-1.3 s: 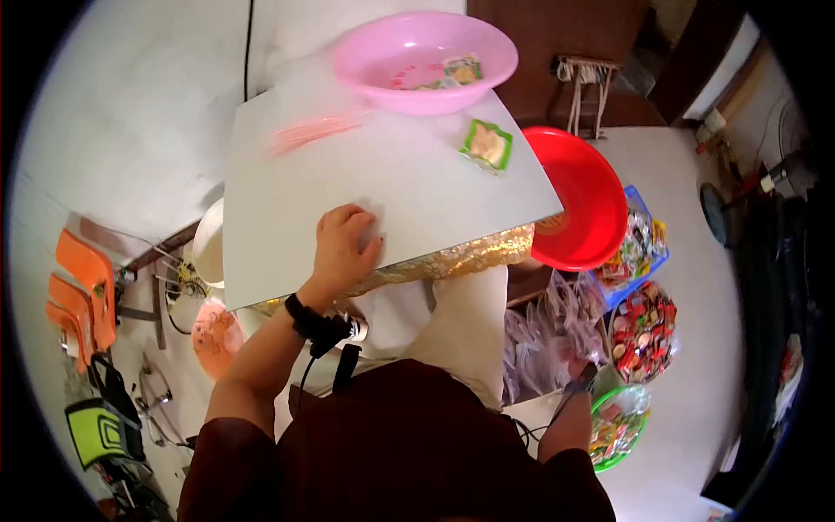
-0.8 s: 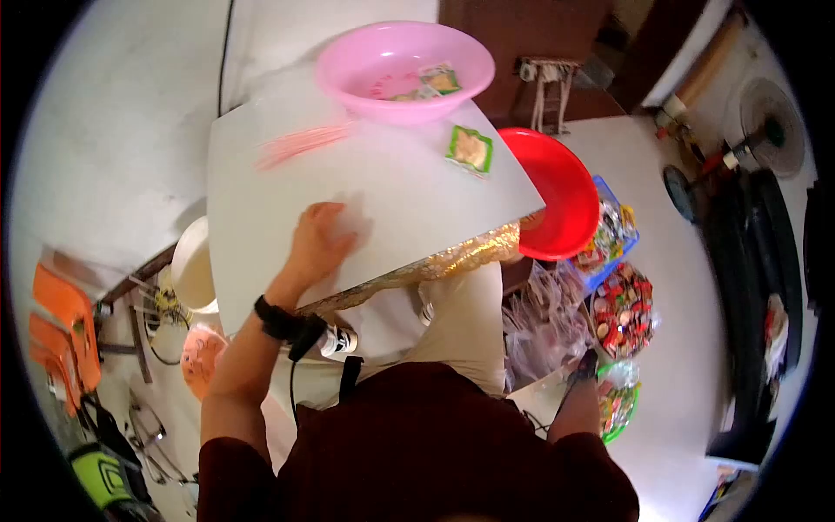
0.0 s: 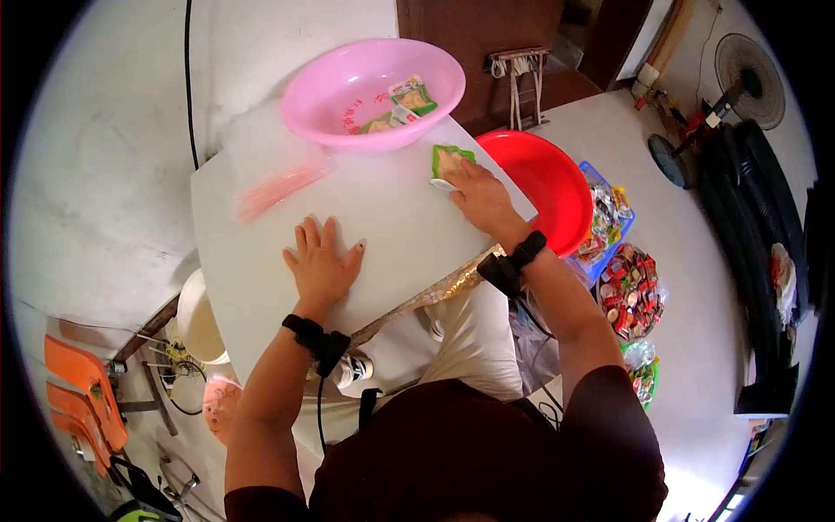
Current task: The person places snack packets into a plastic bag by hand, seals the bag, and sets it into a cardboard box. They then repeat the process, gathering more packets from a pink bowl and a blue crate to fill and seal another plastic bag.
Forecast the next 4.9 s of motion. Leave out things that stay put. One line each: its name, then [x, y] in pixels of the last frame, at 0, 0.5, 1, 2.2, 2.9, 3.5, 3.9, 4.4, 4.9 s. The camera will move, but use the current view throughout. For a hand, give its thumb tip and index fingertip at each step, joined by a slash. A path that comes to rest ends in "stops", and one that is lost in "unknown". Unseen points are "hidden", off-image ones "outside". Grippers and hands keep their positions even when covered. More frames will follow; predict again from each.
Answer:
green snack packet: [451, 164] [492, 78] hidden hidden hidden hidden hidden hidden hidden
cardboard box of filled plastic bags: [535, 350] [535, 350] [535, 350] [559, 348] [571, 343] [577, 347] [577, 381] [577, 437] [580, 438]
left hand: [356, 250]/[328, 222] [355, 247]/[326, 221] [354, 246]/[330, 218] [336, 243]/[323, 220] [332, 246]/[321, 222] [330, 247]/[321, 222] [331, 247]/[320, 223] [391, 247]/[388, 209] [446, 289]/[461, 244]
right hand: [452, 196]/[450, 171] [514, 90]/[504, 82] [537, 282]/[535, 279] [496, 387]/[497, 388] [538, 287]/[544, 283] [527, 298]/[533, 298] [514, 368]/[520, 361] [516, 441]/[519, 437] [519, 423]/[521, 424]

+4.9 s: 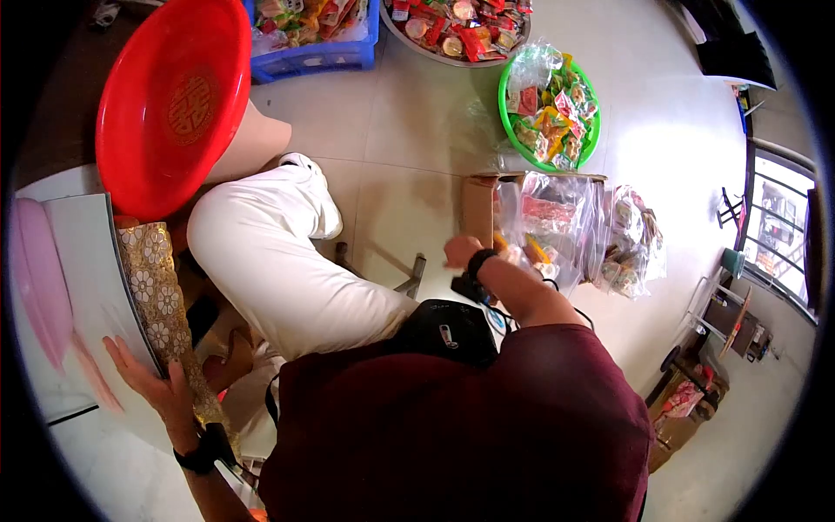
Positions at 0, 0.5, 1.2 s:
left hand: [163, 358]/[116, 337] [168, 338]/[121, 319] [168, 345]/[126, 325]
right hand: [449, 255]/[453, 252] [485, 160]/[487, 157] [429, 124]/[436, 132]

